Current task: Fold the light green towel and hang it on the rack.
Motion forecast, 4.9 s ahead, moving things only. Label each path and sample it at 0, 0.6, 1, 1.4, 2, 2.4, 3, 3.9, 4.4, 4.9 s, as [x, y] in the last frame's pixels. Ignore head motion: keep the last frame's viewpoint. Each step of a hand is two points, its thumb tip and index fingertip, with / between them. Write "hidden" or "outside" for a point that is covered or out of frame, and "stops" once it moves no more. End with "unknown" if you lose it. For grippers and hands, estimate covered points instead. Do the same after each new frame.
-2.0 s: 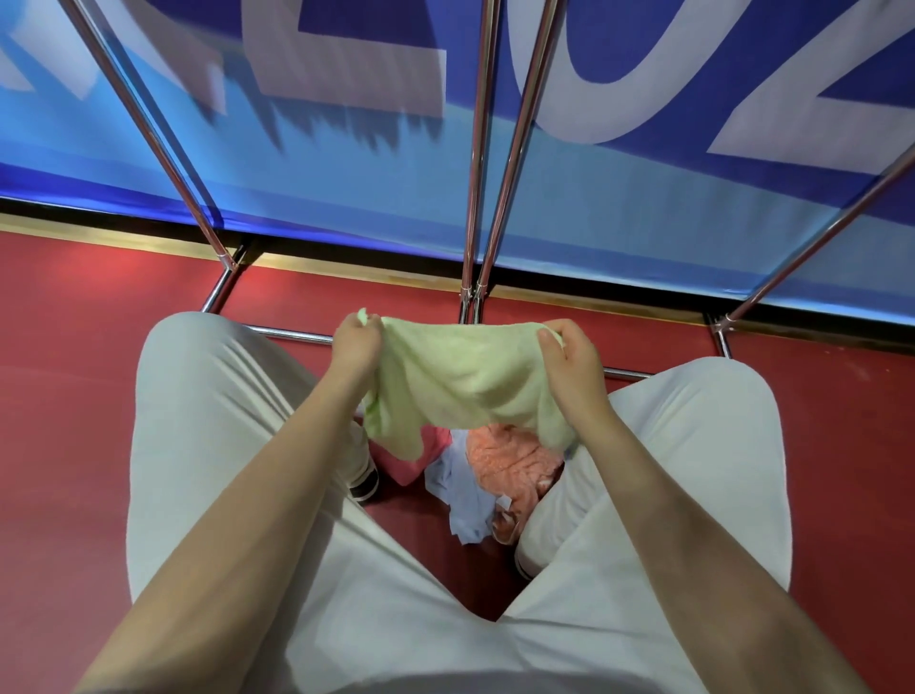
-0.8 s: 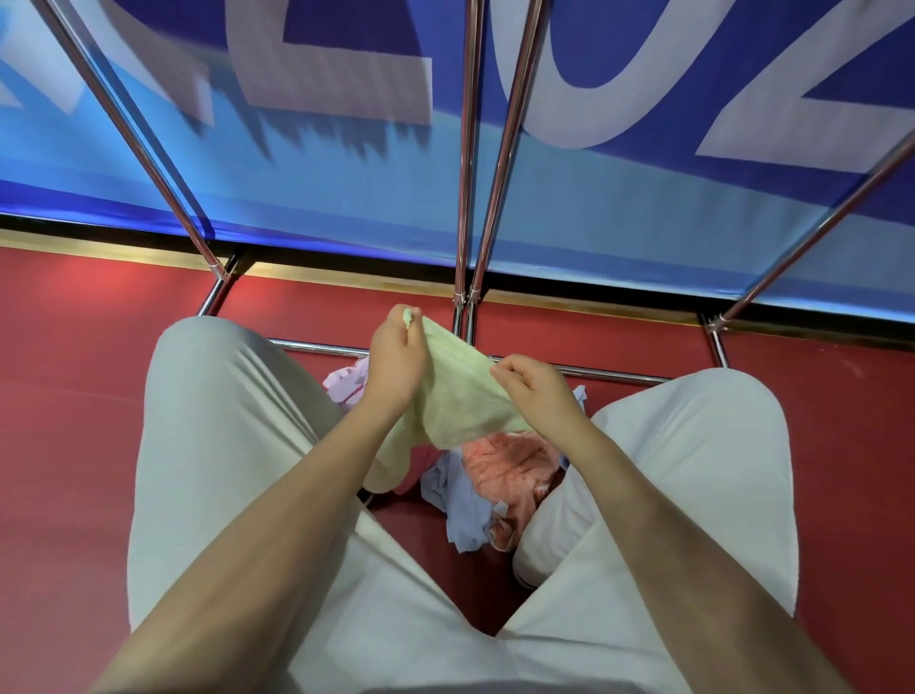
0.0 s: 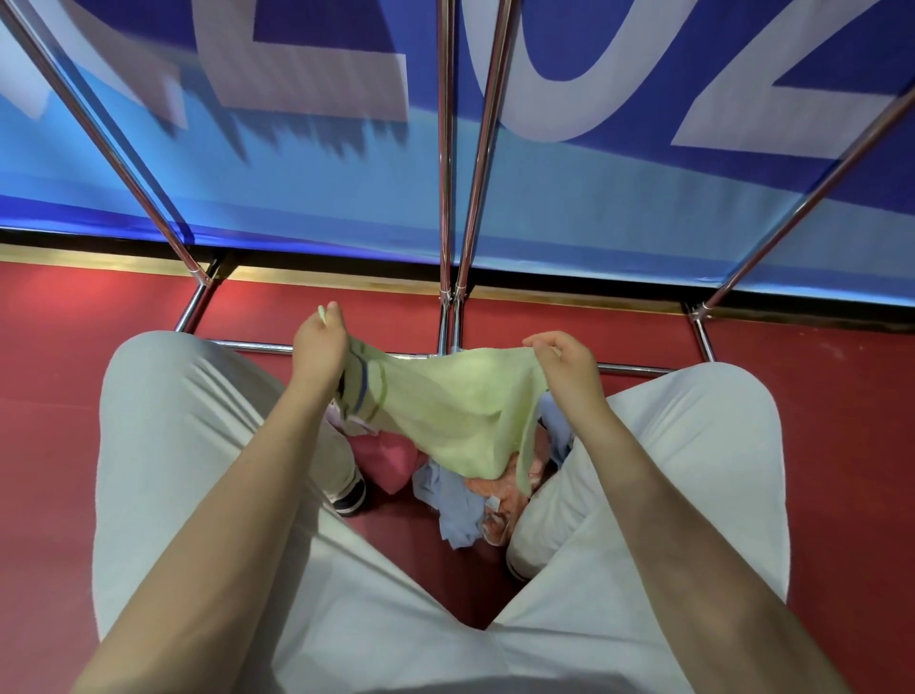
light green towel: [450, 405] [442, 426] [438, 421] [457, 422] [461, 400] [455, 389] [457, 401] [410, 386] [395, 361] [422, 379]
left hand: [332, 305]/[337, 335] [379, 319]/[381, 324] [374, 309]/[394, 342] [398, 316]/[421, 320] [437, 317]/[454, 315] [445, 306]/[467, 310] [465, 315]/[481, 327] [335, 282]/[357, 290] [303, 275]/[328, 290] [341, 279]/[366, 291]
right hand: [540, 343]/[523, 342] [507, 346]/[496, 342] [492, 344]/[493, 359] [499, 331]/[494, 350] [473, 322]/[465, 323] [447, 321]/[437, 318] [472, 314]/[470, 313] [458, 390]/[474, 403] [488, 382]/[501, 375] [507, 380]/[513, 385]

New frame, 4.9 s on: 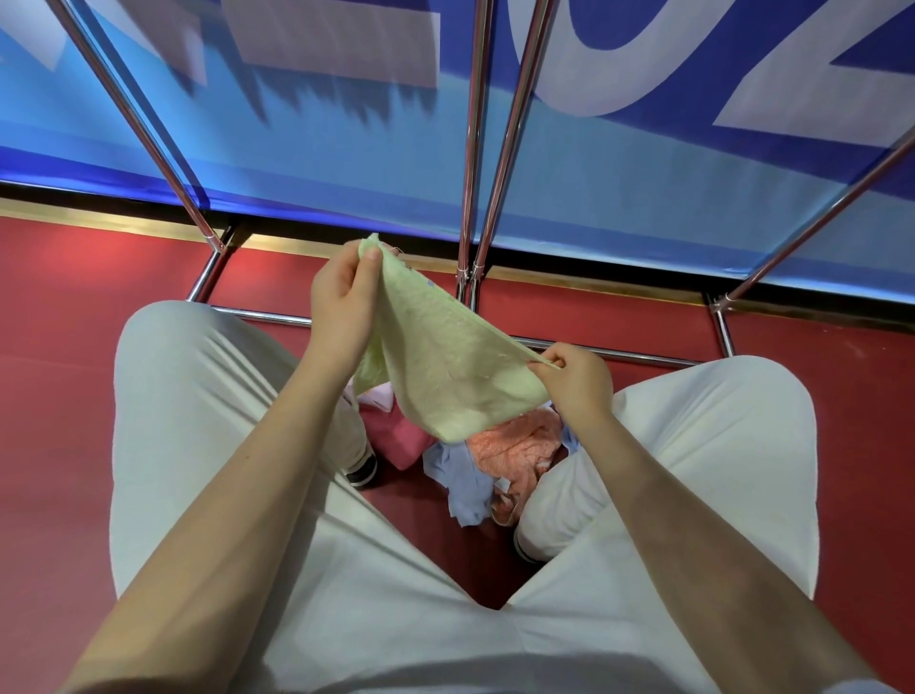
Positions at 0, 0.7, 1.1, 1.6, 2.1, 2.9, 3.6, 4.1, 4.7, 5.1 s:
light green towel: [446, 358] [440, 337] [485, 339] [489, 367] [502, 369] [491, 367] [481, 355] [457, 368] [481, 340] [473, 367]
left hand: [372, 251]/[396, 265] [303, 249]/[325, 255] [348, 264]/[361, 289] [424, 287]/[437, 290] [492, 297]/[511, 300] [486, 301]/[504, 298] [463, 277]/[481, 297] [458, 293]/[474, 310] [407, 273]/[430, 279] [416, 284]/[432, 308]
right hand: [530, 363]/[536, 368] [567, 314]/[566, 316] [612, 300]/[608, 303] [564, 315]/[566, 341] [519, 300]/[516, 314] [500, 291]/[499, 290] [525, 306]/[499, 285] [496, 351]/[499, 331] [528, 300]/[532, 318] [524, 306]/[524, 334]

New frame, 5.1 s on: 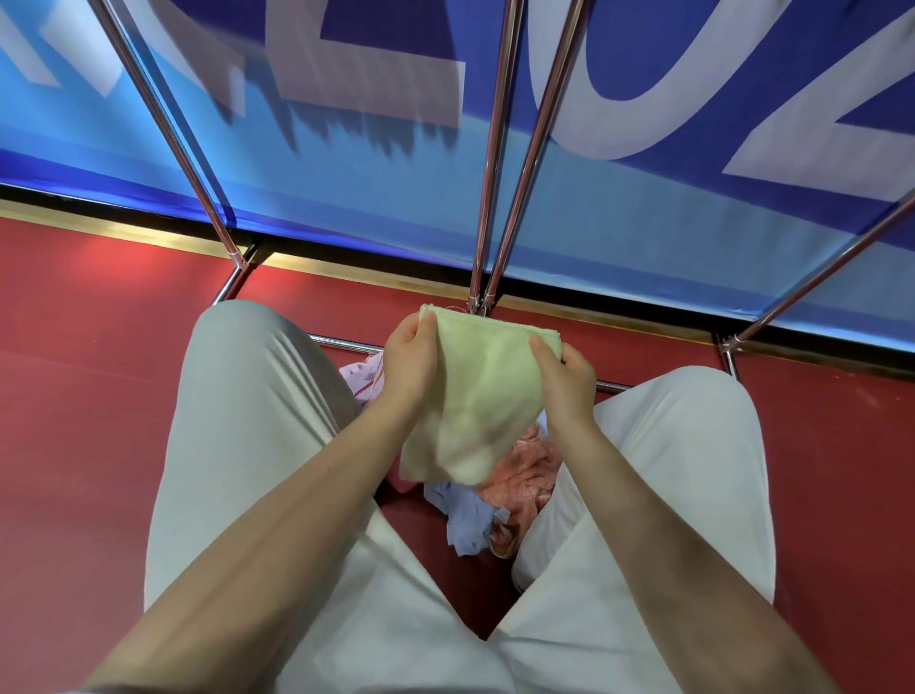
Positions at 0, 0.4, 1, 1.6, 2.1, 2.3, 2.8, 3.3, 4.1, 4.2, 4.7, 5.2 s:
light green towel: [479, 393] [495, 379] [491, 375] [494, 389] [486, 357] [495, 345] [417, 322] [433, 320] outside outside outside outside
left hand: [428, 311]/[442, 334] [462, 322]/[481, 333] [475, 304]/[500, 305] [481, 297]/[510, 315] [474, 298]/[491, 306] [474, 309]/[488, 308] [351, 243]/[369, 246] [342, 259]/[351, 255] outside outside outside outside
right hand: [531, 337]/[530, 364] [516, 336]/[513, 352] [506, 318]/[489, 322] [509, 320]/[520, 333] [491, 352]/[503, 336] [465, 383]/[482, 375] [466, 371]/[461, 366] [487, 332]/[487, 339] outside outside outside outside

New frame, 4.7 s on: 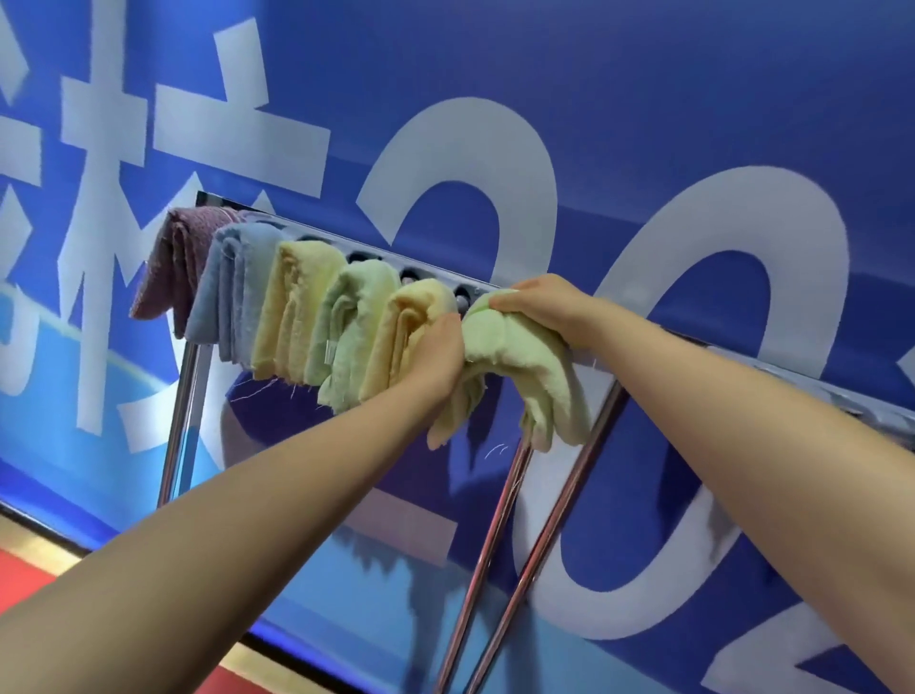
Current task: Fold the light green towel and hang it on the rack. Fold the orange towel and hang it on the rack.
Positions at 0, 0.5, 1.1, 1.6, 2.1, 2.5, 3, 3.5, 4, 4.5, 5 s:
light green towel: [518, 358] [504, 365] [486, 378] [487, 407] [487, 407] [487, 407] [487, 407] [487, 407] [487, 407] [487, 407] hidden
left hand: [465, 315]/[484, 341] [468, 307]/[487, 307] [460, 340]/[481, 353] [425, 588]/[446, 611] outside outside outside outside outside outside outside
right hand: [488, 303]/[494, 312] [494, 289]/[499, 288] [522, 322]/[504, 320] [517, 601]/[514, 607] outside outside outside outside outside outside outside

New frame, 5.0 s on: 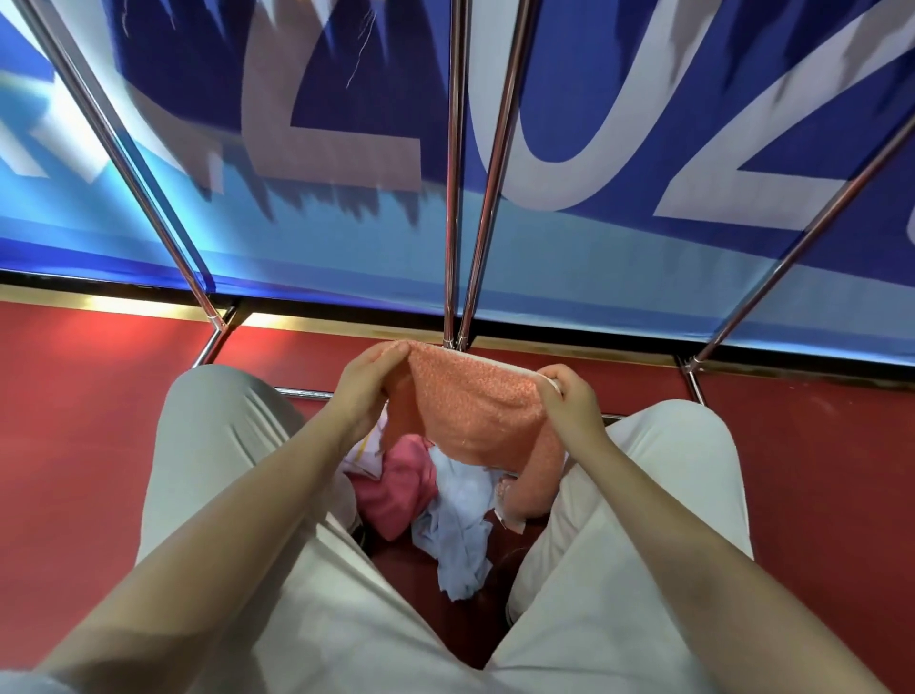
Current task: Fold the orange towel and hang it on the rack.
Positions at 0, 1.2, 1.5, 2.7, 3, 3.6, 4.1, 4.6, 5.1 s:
orange patterned towel: [476, 415] [469, 450] [470, 435] [441, 416] [476, 434] [456, 419] [434, 416] [438, 410] [446, 424]
left hand: [408, 349]/[416, 349] [486, 414]/[488, 398] [458, 360]/[467, 369] [383, 352]/[389, 350] [471, 375]/[488, 370] [427, 353]/[433, 360] [359, 338]/[362, 351] [359, 347]/[363, 359] [353, 364]/[372, 350]
right hand: [538, 375]/[532, 379] [514, 384]/[508, 386] [498, 393]/[495, 399] [505, 378]/[499, 380] [497, 363]/[488, 364] [496, 398]/[504, 417] [508, 402]/[517, 420] [526, 375]/[526, 391] [535, 375]/[528, 369]

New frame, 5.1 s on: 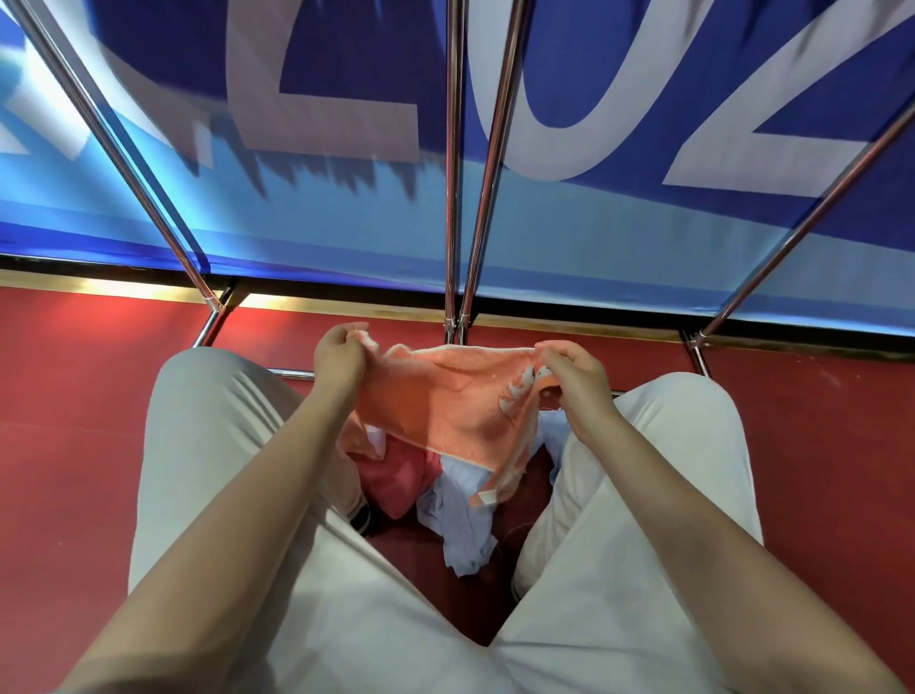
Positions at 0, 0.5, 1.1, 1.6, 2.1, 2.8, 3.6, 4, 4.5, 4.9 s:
orange patterned towel: [450, 403] [466, 398] [460, 408] [470, 403] [466, 404] [439, 390] [436, 390] [439, 401] [475, 371] [467, 381]
left hand: [354, 343]/[373, 329] [414, 319]/[413, 323] [447, 319]/[466, 314] [465, 321]/[475, 306] [456, 309]/[470, 304] [368, 290]/[381, 291] [351, 294]/[363, 299] [307, 303]/[321, 308] [318, 310]/[333, 314] [328, 298]/[341, 301]
right hand: [541, 351]/[534, 345] [493, 345]/[482, 345] [478, 328]/[469, 327] [479, 317]/[482, 327] [477, 323]/[475, 326] [491, 383]/[501, 403] [532, 398]/[545, 405] [551, 370]/[551, 381] [592, 327]/[581, 337] [599, 332]/[584, 343]

